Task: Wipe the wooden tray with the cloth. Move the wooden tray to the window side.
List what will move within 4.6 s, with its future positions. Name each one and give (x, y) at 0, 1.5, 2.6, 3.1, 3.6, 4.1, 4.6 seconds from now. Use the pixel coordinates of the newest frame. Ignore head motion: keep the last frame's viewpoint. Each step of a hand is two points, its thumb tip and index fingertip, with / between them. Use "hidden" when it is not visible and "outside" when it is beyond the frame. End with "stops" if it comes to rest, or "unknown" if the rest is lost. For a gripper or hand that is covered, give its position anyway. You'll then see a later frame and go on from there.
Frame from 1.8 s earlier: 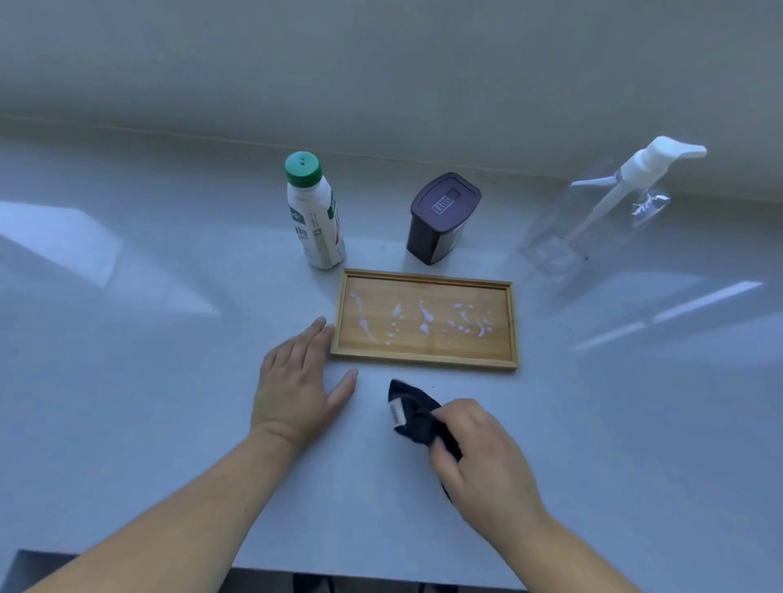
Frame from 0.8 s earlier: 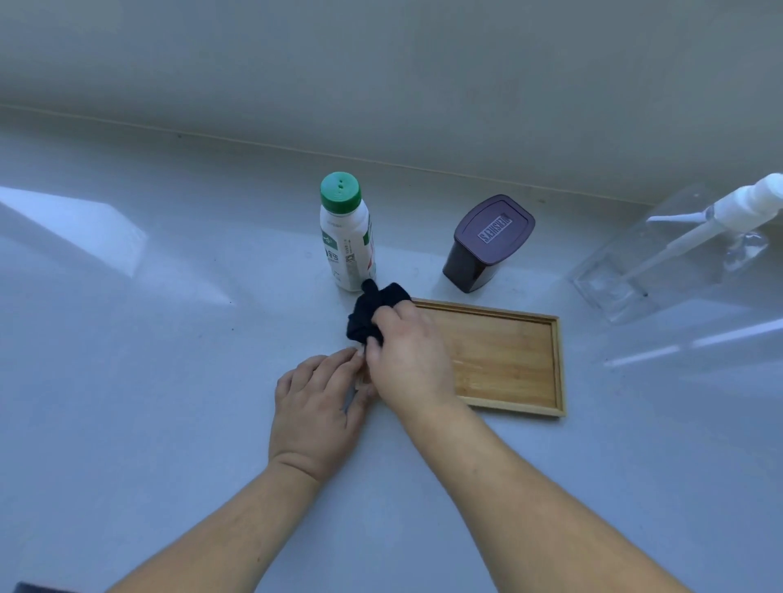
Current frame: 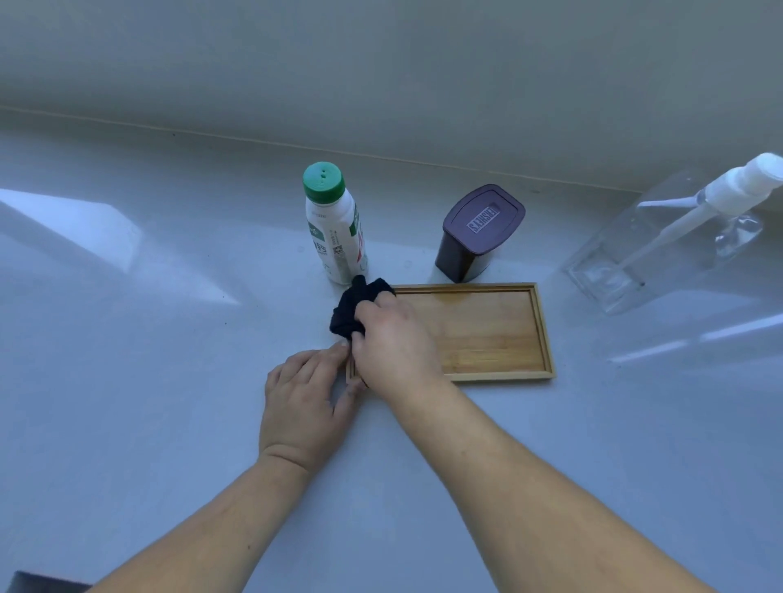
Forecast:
black cloth: (358, 304) (523, 322) (439, 426) (446, 480) stops
wooden tray: (453, 333) (453, 333) (453, 333) (459, 342) (484, 361) (697, 400) outside
left hand: (356, 376)/(341, 349) (359, 378)/(350, 356) (360, 379)/(351, 355) (363, 369)/(353, 347) (408, 373)/(402, 360) (666, 419)/(657, 399) outside
right hand: (363, 330)/(369, 321) (531, 344)/(536, 329) (467, 486)/(463, 470) (544, 405)/(558, 370) (643, 360)/(604, 355) outside outside

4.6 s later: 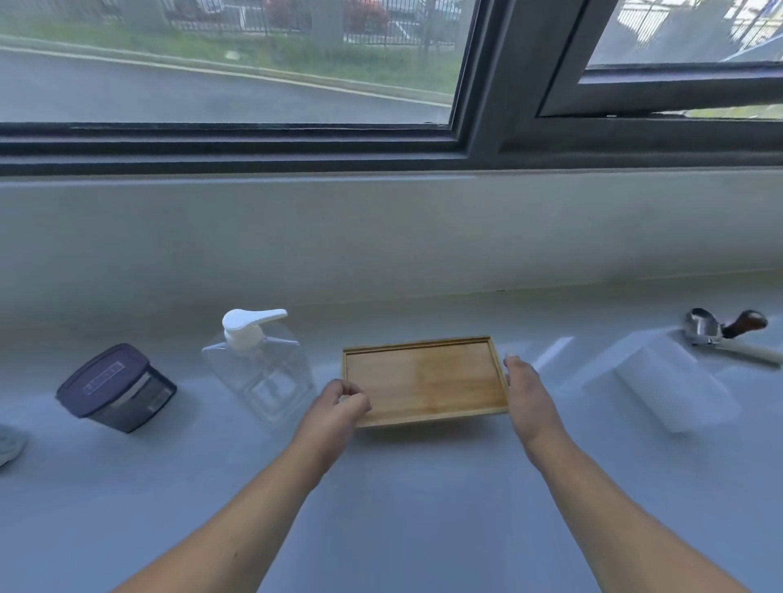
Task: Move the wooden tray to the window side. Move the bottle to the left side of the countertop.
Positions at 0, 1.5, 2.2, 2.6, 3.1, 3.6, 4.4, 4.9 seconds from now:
wooden tray: (425, 381) (409, 324) stops
white bottle with green cap: (9, 445) (9, 445) (9, 445) (9, 445) (9, 445) outside outside hidden
left hand: (363, 405)/(365, 400) (379, 334)/(364, 331) (192, 512)/(194, 485) outside outside outside unknown
right hand: (513, 352)/(499, 357) (469, 303)/(478, 302) (290, 465)/(311, 443) outside outside/(3, 419) outside outside unknown

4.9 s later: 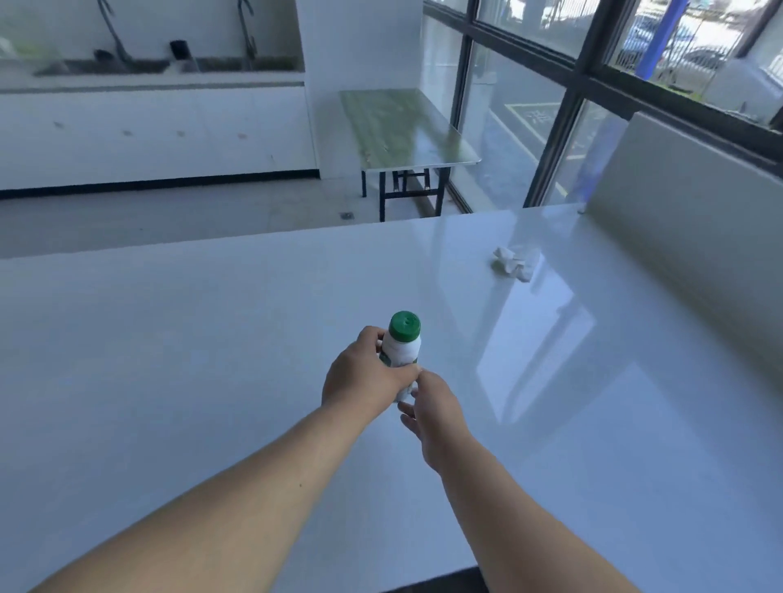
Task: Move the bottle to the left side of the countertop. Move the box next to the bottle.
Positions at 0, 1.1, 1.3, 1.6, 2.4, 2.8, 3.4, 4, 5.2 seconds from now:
white bottle with green cap: (401, 351) (133, 400) stops
dark purple lidded box: outside outside outside outside outside outside outside (670, 451) (231, 391)
left hand: (416, 365)/(393, 345) (139, 408)/(111, 398) (143, 415)/(100, 412) (230, 446)/(218, 430) outside outside outside (718, 498)/(691, 436) (222, 406)/(193, 379)
right hand: (412, 385)/(400, 389) (156, 424)/(159, 430) (159, 415)/(155, 415) (267, 419)/(297, 392) outside outside outside (703, 494)/(684, 478) (235, 405)/(229, 396)

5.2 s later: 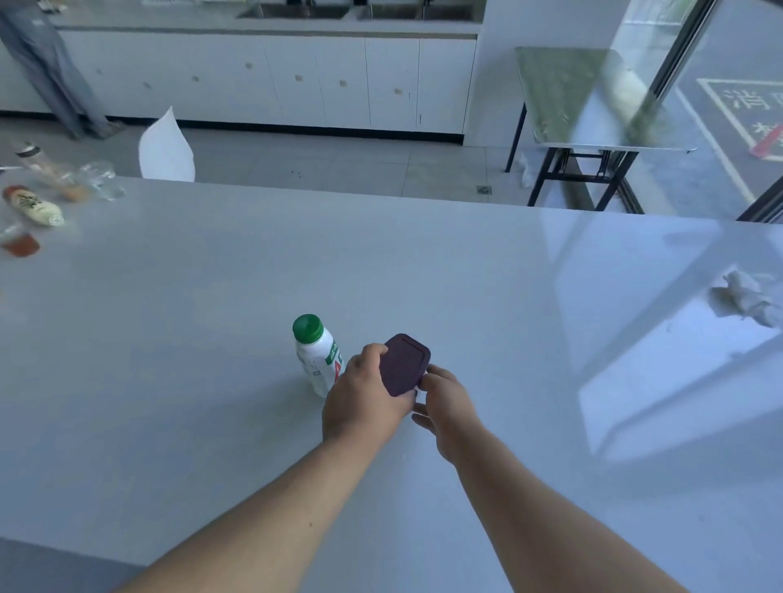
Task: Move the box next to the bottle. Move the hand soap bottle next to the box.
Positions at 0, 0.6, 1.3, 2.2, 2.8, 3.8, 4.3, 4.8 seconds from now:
clear pump soap bottle: hidden hidden hidden hidden hidden (645, 356) (463, 293) (437, 296)
left hand: (411, 387)/(383, 349) (490, 406)/(466, 353) unknown
right hand: (418, 388)/(407, 375) (496, 404)/(524, 374) unknown

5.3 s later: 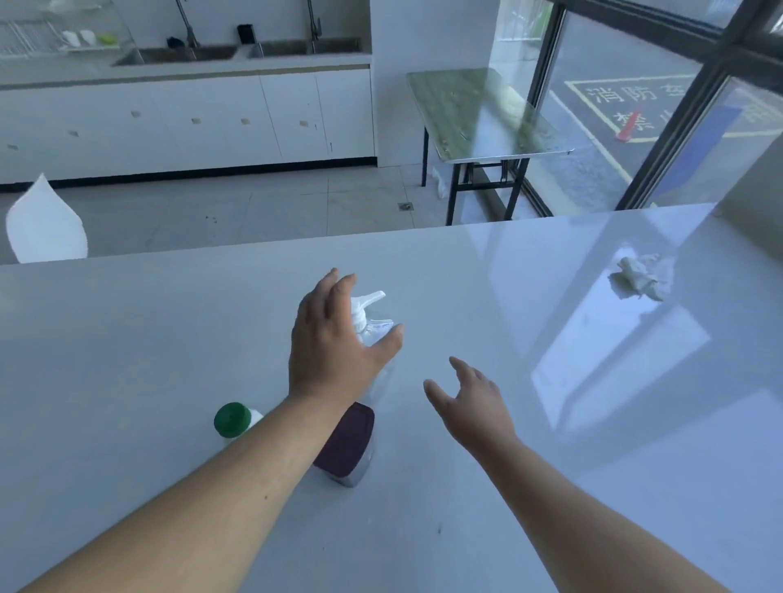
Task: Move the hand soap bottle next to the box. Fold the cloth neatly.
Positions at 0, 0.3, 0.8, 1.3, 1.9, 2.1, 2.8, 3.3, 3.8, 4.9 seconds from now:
left hand: (395, 326)/(349, 282) (609, 457)/(578, 371) outside outside unknown
right hand: (430, 380)/(453, 358) (602, 479)/(632, 423) outside unknown

